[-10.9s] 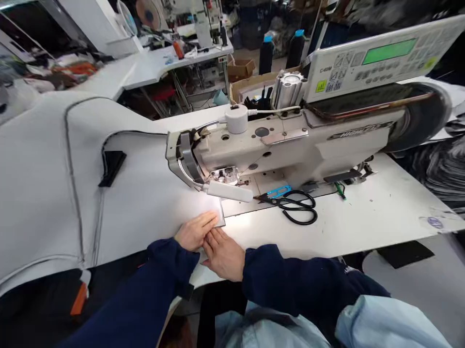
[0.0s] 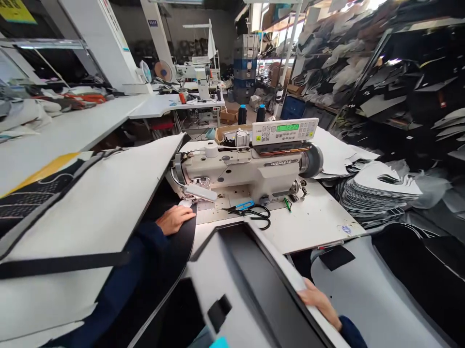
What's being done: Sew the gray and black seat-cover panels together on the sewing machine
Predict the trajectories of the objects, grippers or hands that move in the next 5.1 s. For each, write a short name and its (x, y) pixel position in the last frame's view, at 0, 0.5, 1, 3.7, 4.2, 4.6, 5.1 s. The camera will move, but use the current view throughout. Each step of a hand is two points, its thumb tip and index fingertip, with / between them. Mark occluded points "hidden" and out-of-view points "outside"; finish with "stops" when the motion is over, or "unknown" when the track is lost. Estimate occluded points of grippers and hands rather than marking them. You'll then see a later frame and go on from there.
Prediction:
large gray and black seat cover: (84, 222) (59, 239) (74, 229) (101, 225) (103, 230) (103, 234) (100, 235)
gray and black fabric panel: hidden (171, 298) (163, 288) (184, 254) (184, 254) (185, 253) (185, 249)
left hand: (186, 222)/(195, 220) (193, 201)/(185, 204) (191, 212)/(186, 208) (194, 217)/(195, 209) (192, 218)/(195, 210) (193, 220)/(194, 213) (194, 216)/(192, 209)

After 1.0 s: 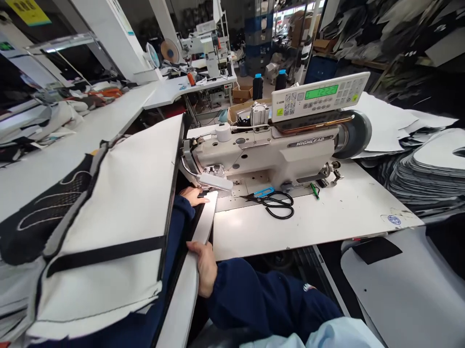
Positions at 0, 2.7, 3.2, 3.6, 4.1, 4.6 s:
large gray and black seat cover: (105, 217) (125, 215) (128, 219) (130, 222) (127, 223) (130, 221)
gray and black fabric panel: (187, 271) (204, 241) (203, 241) (205, 239) stops
left hand: (208, 199)/(202, 195) (211, 204)/(212, 196) (209, 206)/(212, 198) (210, 208)/(211, 200) (210, 204)/(209, 197) (212, 201)/(209, 193)
right hand: (190, 247)/(193, 239) (207, 259)/(217, 258) (204, 271)/(216, 266) unknown

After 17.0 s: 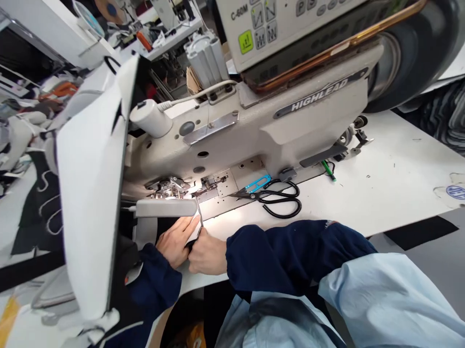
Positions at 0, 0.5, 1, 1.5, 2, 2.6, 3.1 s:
large gray and black seat cover: (80, 198) (77, 188) (84, 209) (88, 198) (102, 201) (97, 193) (96, 188)
gray and black fabric panel: (187, 224) (175, 224) (183, 223) (183, 218) (187, 217) hidden hidden
left hand: (182, 240)/(199, 218) (167, 239)/(166, 237) (174, 252)/(183, 242) (188, 235)/(199, 226) (189, 229)/(199, 227) (185, 212)/(191, 219) (185, 215)/(192, 217)
right hand: (189, 260)/(200, 259) (197, 242)/(198, 243) (201, 271)/(194, 253) (199, 271)/(194, 251) (197, 251)/(196, 244) (193, 229)/(192, 225) (192, 235)/(192, 225)

